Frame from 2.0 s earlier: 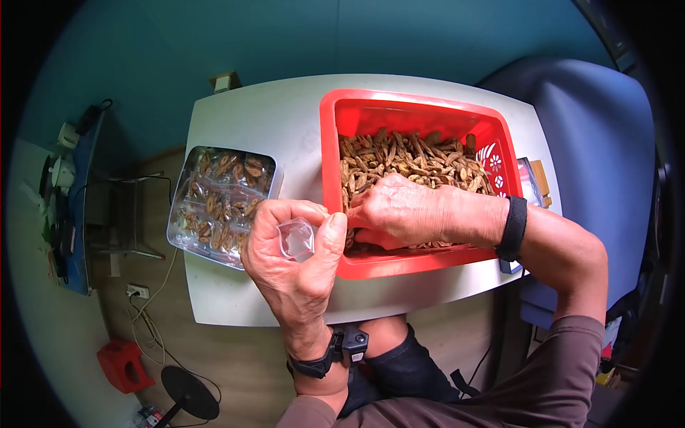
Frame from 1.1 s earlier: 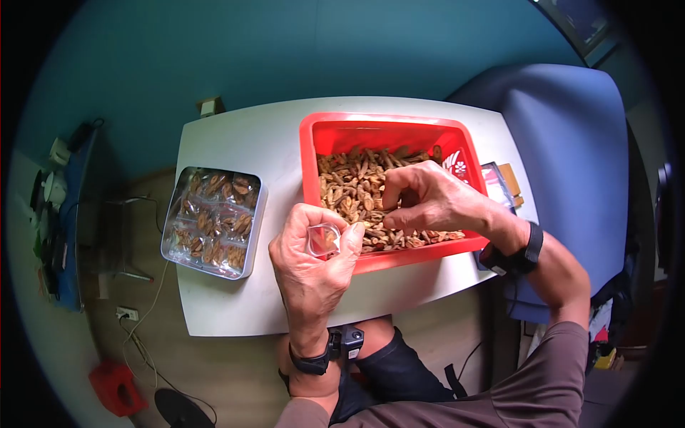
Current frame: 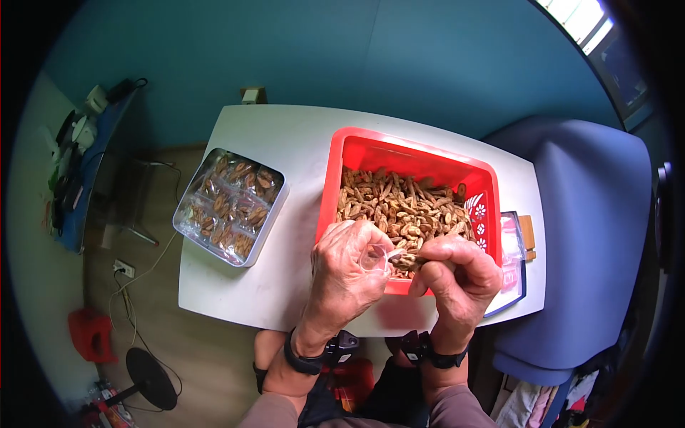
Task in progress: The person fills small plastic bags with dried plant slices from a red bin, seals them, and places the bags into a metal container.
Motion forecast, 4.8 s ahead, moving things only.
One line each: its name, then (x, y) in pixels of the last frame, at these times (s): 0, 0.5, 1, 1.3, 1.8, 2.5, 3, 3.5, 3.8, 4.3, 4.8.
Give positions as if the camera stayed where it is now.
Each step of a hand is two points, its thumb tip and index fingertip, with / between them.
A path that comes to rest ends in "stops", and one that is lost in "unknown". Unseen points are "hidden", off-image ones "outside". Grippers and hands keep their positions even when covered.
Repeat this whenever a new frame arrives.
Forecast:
small clear zip bag: (383, 258) (398, 266) (388, 263) (388, 264) (391, 266) (398, 253) (397, 253) (400, 256) (398, 258) (404, 258) (407, 255)
small bunch of dried plant slices: (406, 260) (406, 265) (389, 260) (385, 262) (390, 259) (396, 254) (392, 256) (388, 266) (390, 265) (395, 264) (398, 261)
left hand: (380, 262)/(381, 250) (403, 264)/(395, 256) (394, 264)/(391, 256) (401, 261)/(391, 254) (406, 269)/(392, 261) (404, 263)/(399, 234) (400, 260)/(395, 242) (401, 263)/(398, 248) (400, 264)/(399, 248) (404, 268)/(399, 258) (405, 265)/(401, 248)
right hand: (421, 263)/(426, 250) (414, 273)/(424, 259) (390, 267)/(399, 253) (404, 264)/(413, 249) (390, 279)/(394, 264) (414, 256)/(418, 254) (413, 256)/(418, 254) (408, 261)/(412, 259) (409, 256)/(413, 253) (416, 261)/(422, 260) (422, 259)/(429, 258)

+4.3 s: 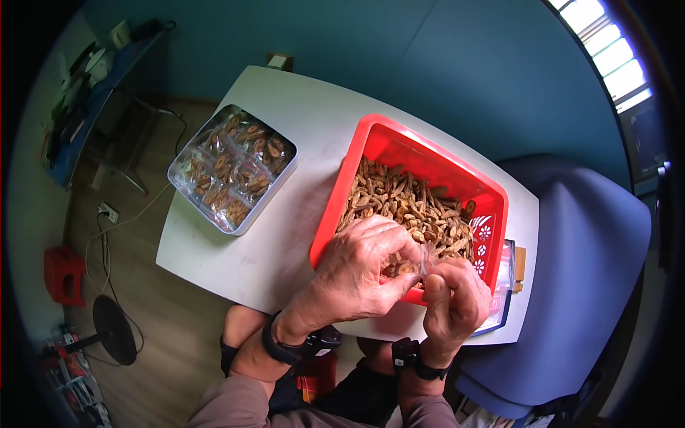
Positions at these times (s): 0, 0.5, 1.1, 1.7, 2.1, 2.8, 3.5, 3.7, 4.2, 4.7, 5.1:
small clear zip bag: (411, 263) (414, 261) (411, 264) (407, 267) (408, 267) (392, 271) (383, 280) (386, 279) (382, 281) (284, 232) (283, 227)
small bunch of dried plant slices: (400, 267) (404, 265) (400, 268) (396, 270) hidden hidden hidden hidden hidden (288, 235) (286, 231)
left hand: (407, 273)/(407, 262) (409, 270)/(411, 253) (399, 274)/(414, 250) (401, 280)/(411, 259) (402, 276)/(415, 247) (409, 280)/(410, 255) (395, 295)/(405, 272) (399, 299)/(407, 273) (395, 294)/(396, 275) (337, 243)/(328, 231) (332, 235)/(323, 220)
right hand: (422, 269)/(429, 269) (429, 268)/(435, 269) (407, 275)/(418, 270) (400, 285)/(412, 272) (408, 279)/(417, 268) (394, 287)/(404, 270) (386, 305)/(392, 289) (382, 305)/(388, 293) (382, 311)/(381, 297) (416, 250)/(411, 241) (402, 226)/(391, 213)

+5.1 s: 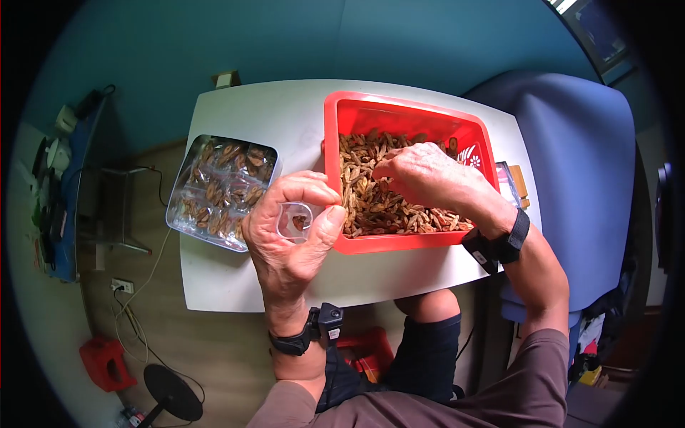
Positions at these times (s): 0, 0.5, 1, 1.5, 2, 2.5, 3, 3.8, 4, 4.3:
small clear zip bag: (294, 220) (289, 220) (331, 223) (390, 225) (388, 220) (388, 221) (383, 222) (401, 209) (421, 209) (427, 212)
small bunch of dried plant slices: (299, 223) (292, 222) (326, 223) hidden hidden hidden hidden hidden hidden hidden
dried plant slice: hidden hidden (406, 178) (411, 222) (400, 221) (390, 221) hidden hidden hidden hidden
left hand: (340, 211)/(328, 200) (331, 211)/(318, 199) (370, 217)/(356, 202) (404, 224)/(401, 210) (398, 221)/(395, 213) (401, 220)/(391, 211) (394, 217)/(389, 212) (408, 227)/(392, 182) (413, 234)/(390, 177) (409, 223)/(393, 180)
right hand: (397, 183)/(382, 175) (399, 187)/(395, 184) (416, 181)/(408, 173) (417, 235)/(422, 213) (403, 233)/(404, 219) (419, 225)/(404, 206) (411, 233)/(395, 220) (419, 216)/(416, 203) (439, 209)/(437, 198) (442, 223)/(441, 209)

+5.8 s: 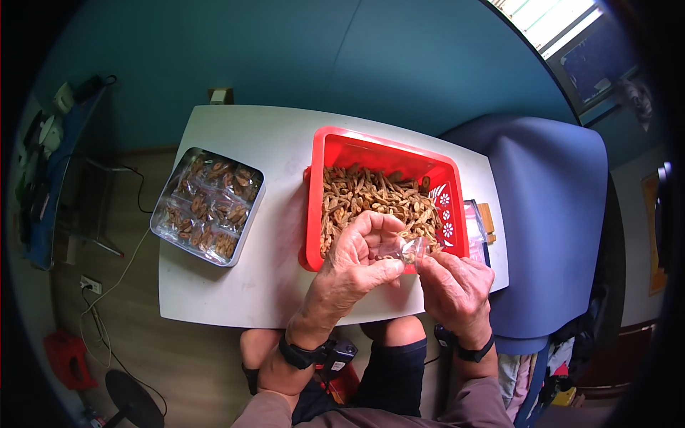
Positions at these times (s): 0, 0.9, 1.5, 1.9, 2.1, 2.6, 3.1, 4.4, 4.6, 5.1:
small clear zip bag: (405, 250) (411, 267) (399, 268) (396, 269) (398, 265) (409, 252) (400, 251) (286, 231) stops
left hand: (402, 260)/(397, 225) (402, 271)/(412, 244) (392, 265)/(404, 249) (392, 264)/(400, 231) (394, 259)/(401, 229) (406, 275)/(408, 221) (402, 266)/(401, 246) (318, 236)/(305, 219) (310, 237)/(296, 218) unknown
right hand: (424, 269)/(422, 260) (424, 279)/(417, 267) (418, 281)/(404, 273) (419, 280)/(407, 269) (415, 277)/(411, 268) (426, 262)/(429, 262) (414, 271)/(408, 258) (365, 233)/(358, 228) (360, 238)/(360, 234) (332, 246)/(325, 242)

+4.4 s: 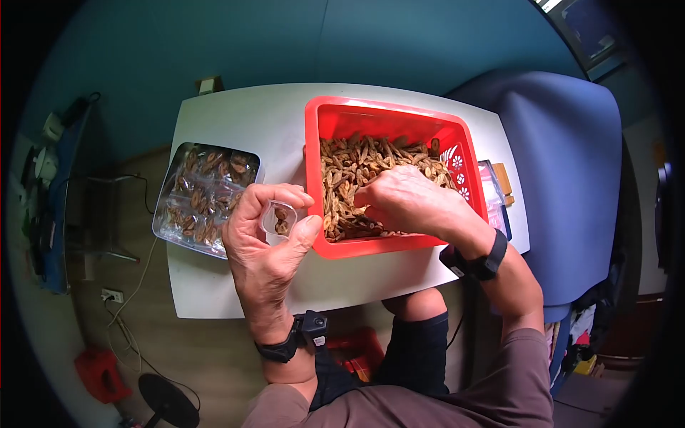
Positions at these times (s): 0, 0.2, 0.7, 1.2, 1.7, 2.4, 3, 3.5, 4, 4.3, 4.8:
small clear zip bag: (279, 219) (269, 220) (275, 221) (281, 221) (342, 223) (382, 223) (384, 222) (382, 221) (409, 248) (449, 351) outside
thin dried plant slice: hidden hidden hidden hidden (401, 193) (399, 218) (390, 222) (383, 225) hidden hidden hidden
right hand: (373, 208)/(365, 203) (369, 213)/(368, 208) (339, 225)/(332, 220) (346, 224)/(345, 214) (400, 200)/(401, 195) (411, 228)/(419, 218) (403, 230)/(412, 219) (409, 227)/(405, 207) (438, 257)/(443, 248) (485, 350)/(485, 351) outside/(469, 421)

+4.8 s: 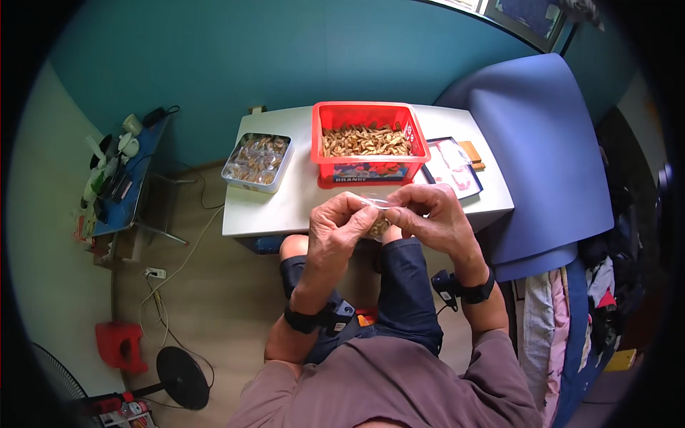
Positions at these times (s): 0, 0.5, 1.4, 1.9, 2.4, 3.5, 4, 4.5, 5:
small clear zip bag: (377, 217) (396, 267) (403, 277) (376, 275) (265, 152) (265, 155) (268, 156) hidden hidden
left hand: (371, 206)/(375, 210) (393, 259)/(392, 258) (397, 267)/(395, 268) (368, 270)/(366, 270) (256, 152)/(255, 152) (271, 161)/(269, 160) (267, 159)/(261, 158) (339, 210)/(340, 207) (367, 243)/(368, 245)
right hand: (384, 216)/(388, 204) (403, 260)/(404, 258) (403, 262)/(404, 263) (375, 268)/(379, 264) (379, 232)/(378, 230) (379, 228)/(380, 223) (379, 229)/(379, 225) (440, 187)/(436, 185) (432, 170)/(434, 167)

